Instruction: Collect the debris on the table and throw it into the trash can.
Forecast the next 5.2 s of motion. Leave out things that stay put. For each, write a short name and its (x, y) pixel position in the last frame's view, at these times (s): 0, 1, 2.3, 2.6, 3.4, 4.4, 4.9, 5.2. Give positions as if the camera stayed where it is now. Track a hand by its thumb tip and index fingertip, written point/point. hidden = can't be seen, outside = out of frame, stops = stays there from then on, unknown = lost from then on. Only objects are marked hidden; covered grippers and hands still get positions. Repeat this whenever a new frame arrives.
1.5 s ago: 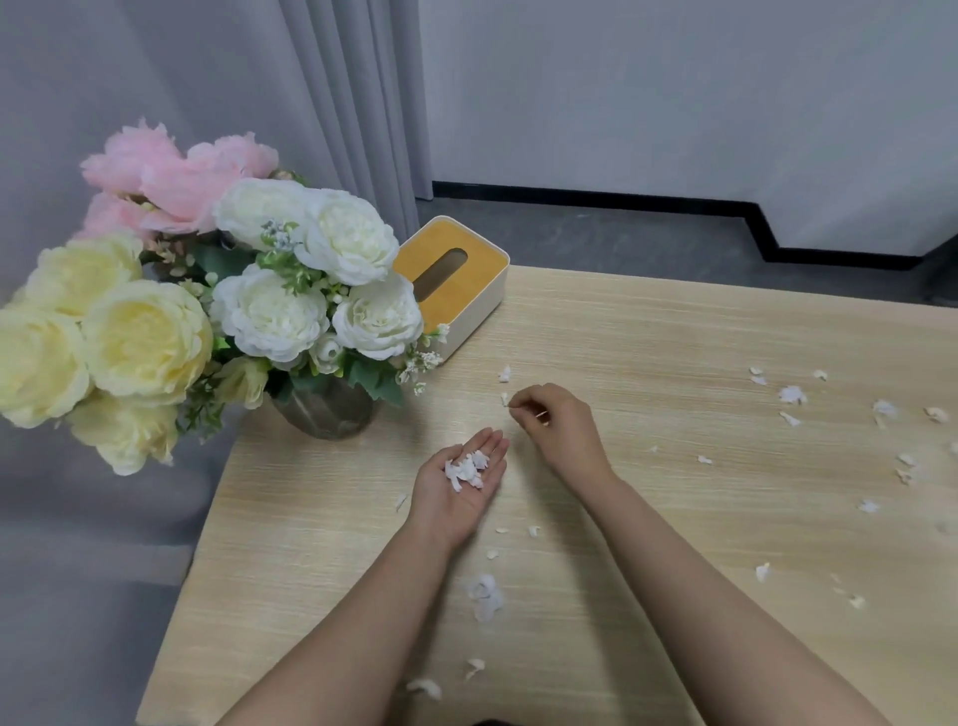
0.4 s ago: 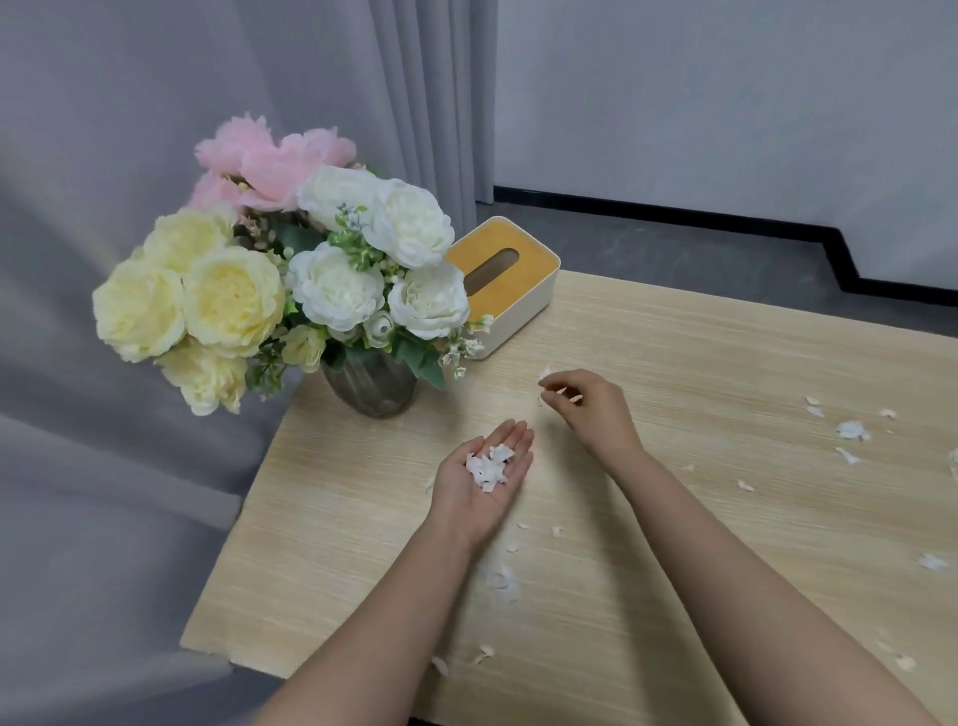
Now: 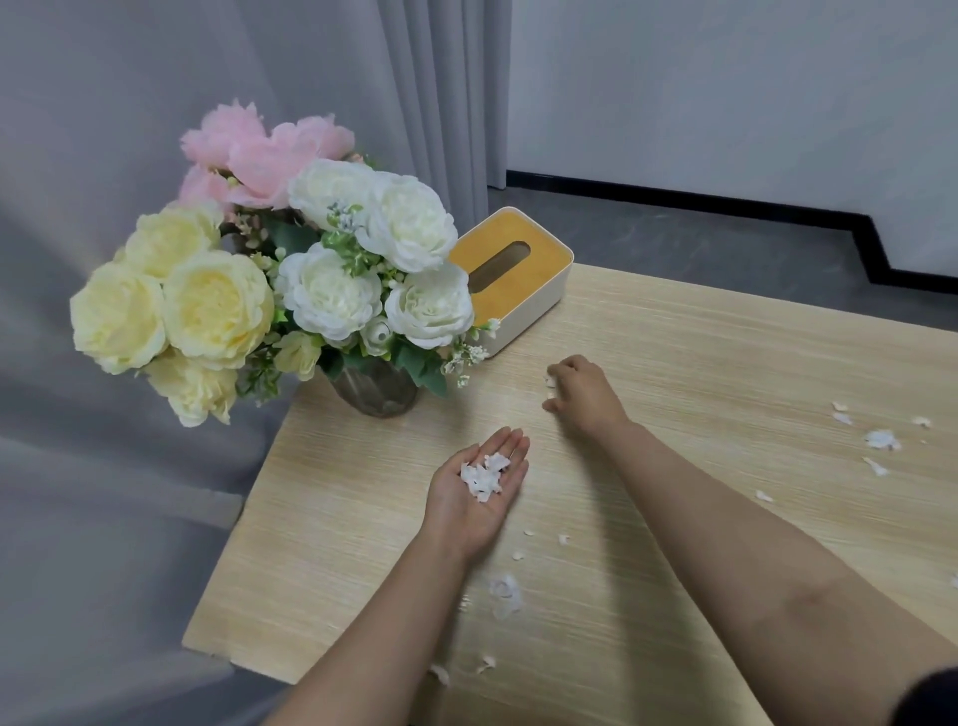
pile of white paper scraps: (484, 476) (475, 546) (401, 625) (408, 626) (399, 622) (417, 617) (398, 625) (390, 623)
small white paper scrap: (551, 382) (523, 487) hidden hidden hidden hidden hidden hidden
left hand: (485, 448)/(517, 436) (475, 518)/(513, 505) (410, 586)/(443, 577) (417, 585)/(451, 576) (408, 586)/(440, 571) (423, 583)/(458, 571) (408, 590)/(440, 579) (399, 589)/(431, 575)
right hand: (548, 404)/(551, 373) (518, 492)/(514, 489) (565, 564)/(566, 549) (554, 544)/(557, 527) (535, 534)/(530, 530) (516, 558)/(507, 544) (522, 558)/(518, 538) (526, 541)/(522, 545)

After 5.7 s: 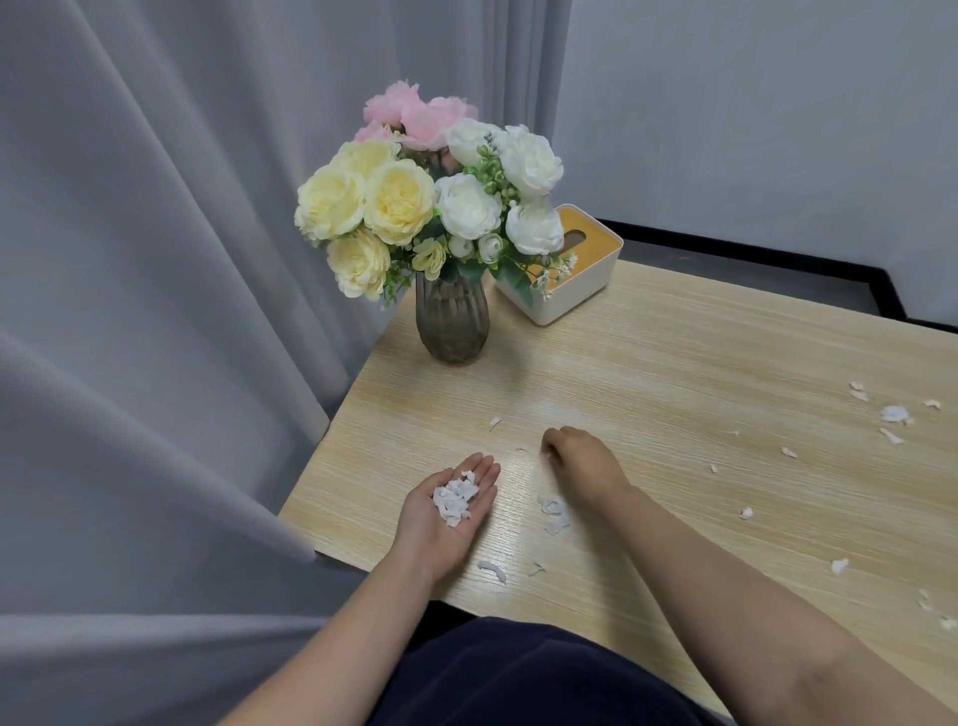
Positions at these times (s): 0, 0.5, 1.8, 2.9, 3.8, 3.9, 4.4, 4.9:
pile of white paper scraps: (455, 498) (439, 492) (470, 495) (473, 507) (454, 508) (456, 503) (447, 507) (443, 515)
left hand: (463, 472)/(489, 460) (446, 468)/(472, 454) (479, 471)/(504, 462) (478, 485)/(505, 476) (467, 480)/(487, 475) (466, 475)/(491, 467) (450, 484)/(477, 471) (446, 493)/(475, 480)
right hand: (554, 450)/(548, 449) (526, 438)/(521, 444) (493, 478)/(485, 467) (552, 514)/(552, 510) (463, 508)/(452, 495) (472, 501)/(458, 482) (527, 559)/(526, 540) (523, 554)/(518, 553)

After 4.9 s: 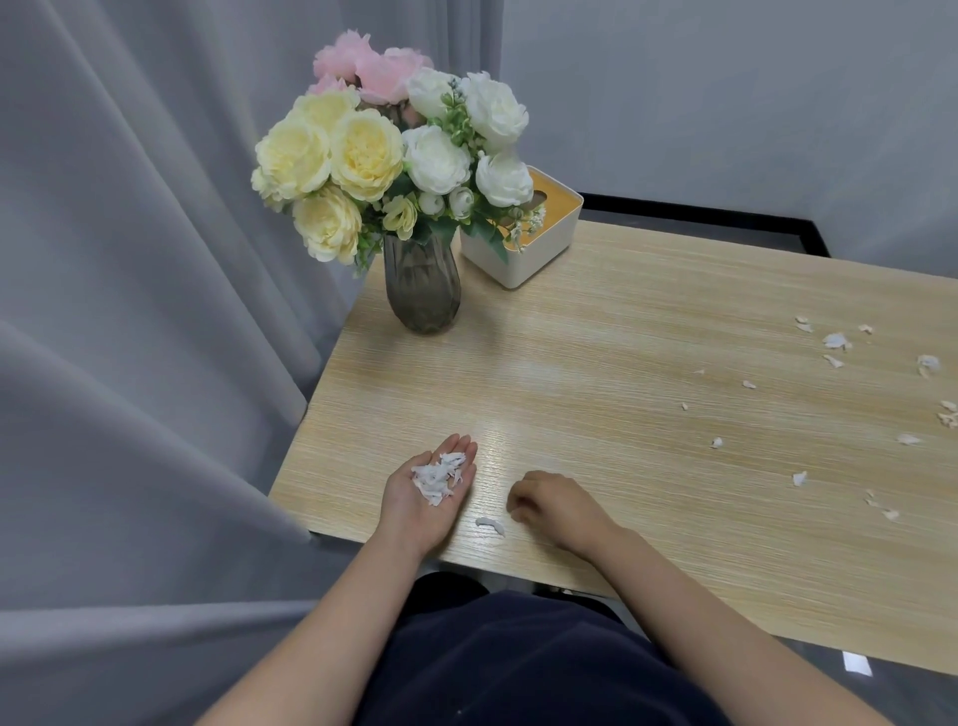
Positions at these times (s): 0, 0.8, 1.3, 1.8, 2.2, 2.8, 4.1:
pile of white paper scraps: (437, 477) (449, 475) (502, 437) (573, 393) (660, 393) (694, 396) (663, 403)
left hand: (437, 456)/(465, 440) (450, 455)/(478, 442) (519, 423)/(534, 414) (592, 377)/(620, 361) (669, 375)/(697, 360) (690, 382)/(721, 364) (664, 383)/(678, 372)
right hand: (517, 506)/(513, 506) (510, 489)/(513, 487) (512, 427)/(507, 423) (586, 402)/(575, 406) (708, 378)/(701, 367) (781, 388)/(773, 380) (708, 370)/(698, 368)

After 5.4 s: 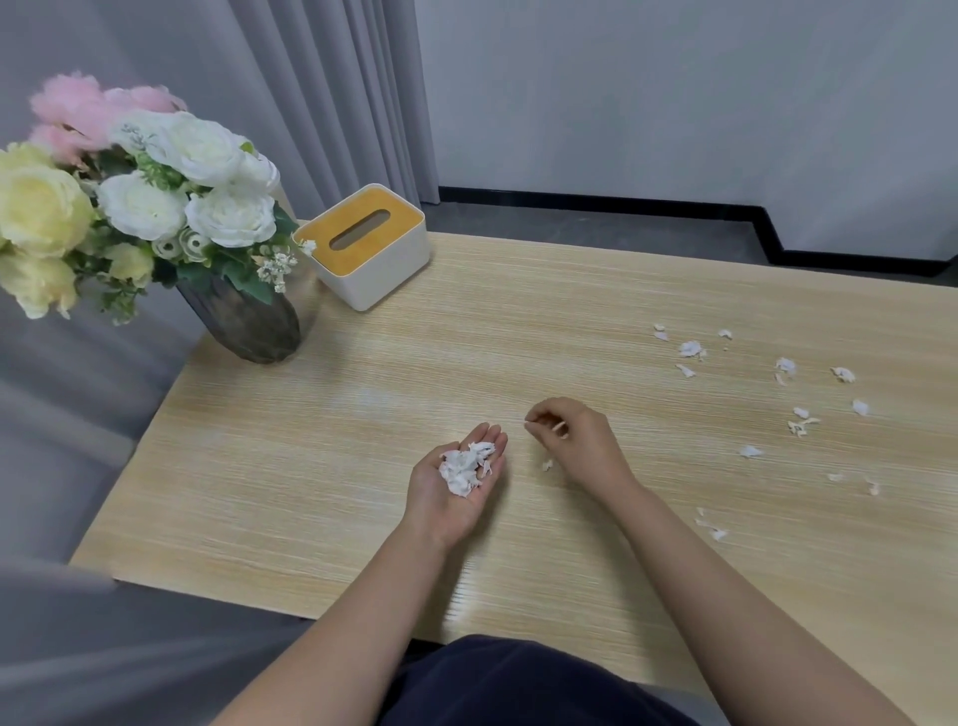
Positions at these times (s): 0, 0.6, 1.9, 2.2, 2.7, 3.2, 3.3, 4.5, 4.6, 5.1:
pile of white paper scraps: (465, 467) (497, 483) (526, 507) (538, 516) (541, 504) (577, 496) (590, 499) (664, 515) (658, 514) (630, 514)
white paper scrap: (627, 498) (627, 498) (625, 500) (625, 501) (586, 484) hidden hidden hidden hidden hidden
ragged white paper scrap: (718, 533) (718, 533) (718, 533) (718, 533) (718, 533) (718, 533) (718, 533) (711, 523) (706, 518) hidden
left hand: (470, 449)/(489, 433) (516, 466)/(534, 448) (521, 492)/(554, 479) (555, 487)/(570, 480) (543, 487)/(573, 477) (584, 479)/(617, 465) (602, 484)/(632, 468) (687, 501)/(661, 468) (677, 494)/(663, 471) (625, 499)/(657, 485)
right hand: (528, 425)/(524, 423) (516, 473)/(506, 468) (622, 509)/(619, 493) (626, 501)/(625, 500) (583, 484)/(580, 480) (601, 507)/(596, 476) (615, 507)/(610, 474) (713, 532)/(697, 500) (706, 528)/(691, 498) (687, 505)/(682, 506)

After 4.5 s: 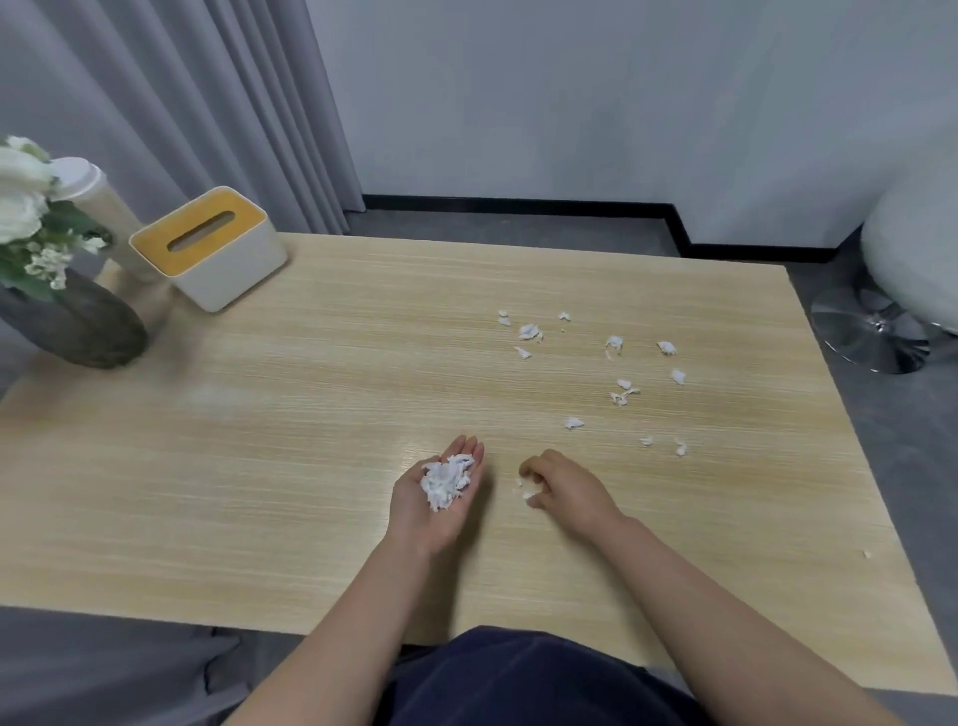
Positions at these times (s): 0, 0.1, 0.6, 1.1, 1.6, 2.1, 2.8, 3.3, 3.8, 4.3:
pile of white paper scraps: (445, 481) (444, 481) (429, 485) (448, 462) (456, 425) (495, 403) (477, 328) (486, 328) (496, 332) (495, 341)
left hand: (449, 463)/(459, 440) (452, 460)/(461, 442) (426, 471)/(456, 456) (446, 448)/(476, 433) (470, 411)/(491, 382) (500, 389)/(521, 365) (480, 318)/(504, 302) (483, 319)/(508, 304) (496, 319)/(519, 306) (505, 323)/(520, 307)
right hand: (530, 500)/(519, 471) (524, 496)/(516, 469) (506, 475)/(505, 478) (475, 423)/(473, 423) (459, 427)/(450, 423) (531, 368)/(522, 366) (576, 324)/(570, 322) (569, 311)/(563, 318) (565, 311)/(555, 316) (502, 313)/(492, 311)

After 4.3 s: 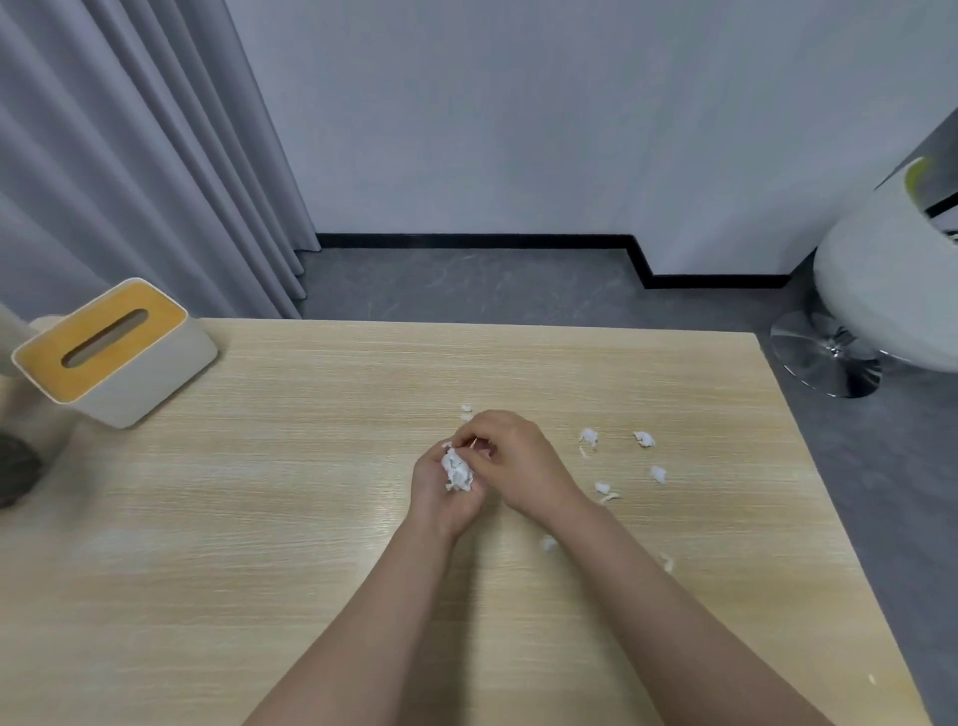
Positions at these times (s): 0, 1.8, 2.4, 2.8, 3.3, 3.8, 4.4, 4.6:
pile of white paper scraps: (457, 469) (399, 482) (399, 488) (410, 510) (432, 492) (431, 490) stops
folded white paper scrap: (467, 410) (465, 420) (444, 409) hidden hidden hidden hidden hidden
left hand: (468, 444)/(484, 427) (404, 459)/(414, 448) (395, 467)/(418, 453) (427, 484)/(444, 459) (437, 478)/(460, 455) (441, 469)/(467, 449) (421, 465)/(452, 449) (414, 471)/(447, 457)
right hand: (463, 449)/(451, 445) (466, 415)/(459, 416) (437, 408)/(434, 405) (400, 498)/(397, 503) (413, 527)/(406, 515) (435, 516)/(414, 494) (490, 460)/(491, 443) (494, 456)/(490, 456)

